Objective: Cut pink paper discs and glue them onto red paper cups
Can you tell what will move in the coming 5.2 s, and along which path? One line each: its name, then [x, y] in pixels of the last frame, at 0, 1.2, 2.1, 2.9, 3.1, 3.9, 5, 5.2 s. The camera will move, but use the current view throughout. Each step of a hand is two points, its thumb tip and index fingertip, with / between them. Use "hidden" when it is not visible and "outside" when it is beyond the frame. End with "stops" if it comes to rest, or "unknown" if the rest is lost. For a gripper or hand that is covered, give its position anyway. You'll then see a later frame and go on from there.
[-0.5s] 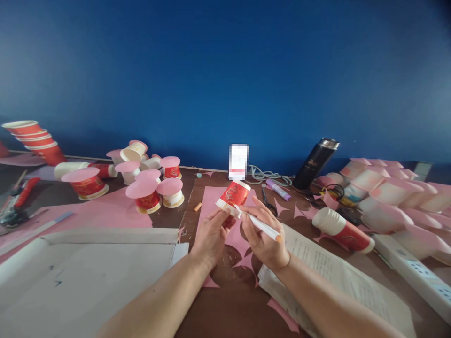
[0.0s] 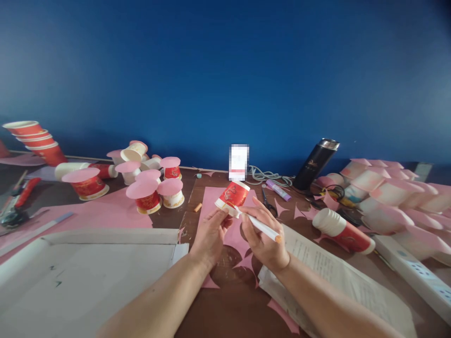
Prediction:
red paper cup with white rim: [233, 197] [230, 198] [230, 197] [230, 197] [231, 197] [225, 190] [230, 193] [224, 191]
white marker with orange end: [261, 225] [259, 226] [260, 227] [259, 228] [259, 228] [267, 213] [259, 212] [264, 209]
right hand: [245, 217]/[239, 212] [245, 217]/[239, 212] [245, 217]/[240, 212] [243, 221]/[238, 216] [242, 222]/[237, 217] [256, 203]/[253, 195] [244, 205]/[249, 203] [253, 202]/[254, 197]

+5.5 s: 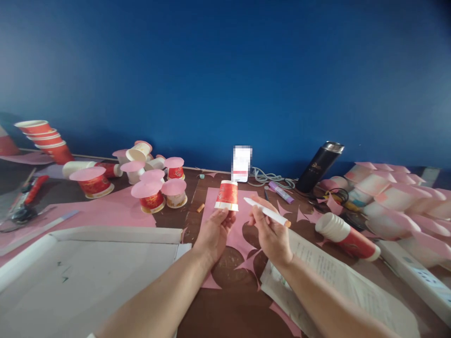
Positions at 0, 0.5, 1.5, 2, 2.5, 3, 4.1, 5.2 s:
red paper cup with white rim: [228, 195] [238, 199] [232, 198] [232, 198] [232, 197] [234, 197] stops
white marker with orange end: [268, 212] [269, 206] [264, 227] [259, 225] [259, 225] [260, 223] [260, 220] [262, 218]
left hand: [228, 209]/[227, 207] [241, 216]/[240, 211] [235, 211]/[234, 211] [238, 213]/[235, 213] stops
right hand: [256, 208]/[252, 196] [259, 202]/[261, 193] [251, 219]/[246, 206] [245, 220]/[243, 217] [245, 219]/[242, 217] [247, 217]/[244, 214] stops

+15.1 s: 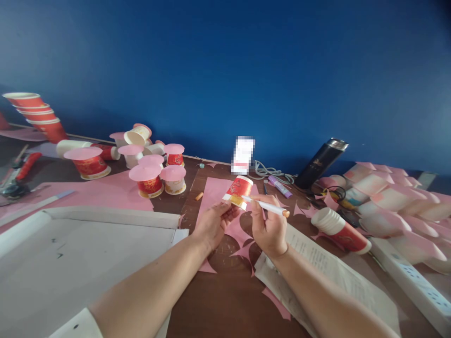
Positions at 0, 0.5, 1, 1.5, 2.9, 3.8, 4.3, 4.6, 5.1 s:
left hand: [230, 202]/[233, 200] [230, 202]/[233, 201] [235, 203]/[237, 203] [228, 202]/[231, 200] [228, 201]/[231, 200] [228, 201]/[231, 199] [234, 201]/[237, 202] [237, 204]/[238, 208] [237, 205]/[237, 211]

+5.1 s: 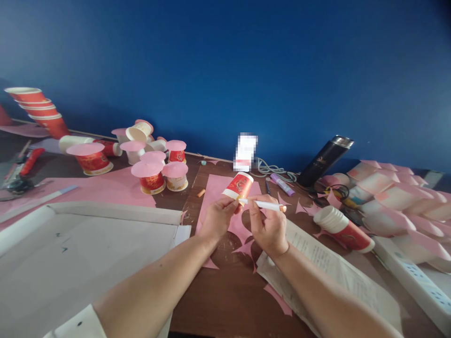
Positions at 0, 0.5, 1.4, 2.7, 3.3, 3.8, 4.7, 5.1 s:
red paper cup with white rim: [239, 187] [239, 186] [238, 186] [212, 166] [212, 170] [209, 170] [218, 165] [218, 165]
white marker with orange end: [265, 205] [274, 206] [269, 207] [252, 209] [250, 210] [250, 211] [251, 210] [265, 199]
small orange marker cap: [202, 192] [202, 192] [202, 192] hidden hidden hidden hidden [232, 194]
left hand: [240, 202]/[239, 208] [238, 199]/[239, 200] [236, 194]/[237, 196] [204, 179]/[200, 183] [206, 182]/[203, 182] [206, 186]/[204, 187] [212, 195]/[208, 196] [231, 197]/[234, 194]
right hand: [253, 202]/[248, 200] [260, 201]/[254, 197] [256, 202]/[251, 195] [245, 208]/[239, 198] [244, 210]/[237, 200] [243, 211]/[237, 202] [243, 210]/[238, 201] [256, 197]/[251, 194]

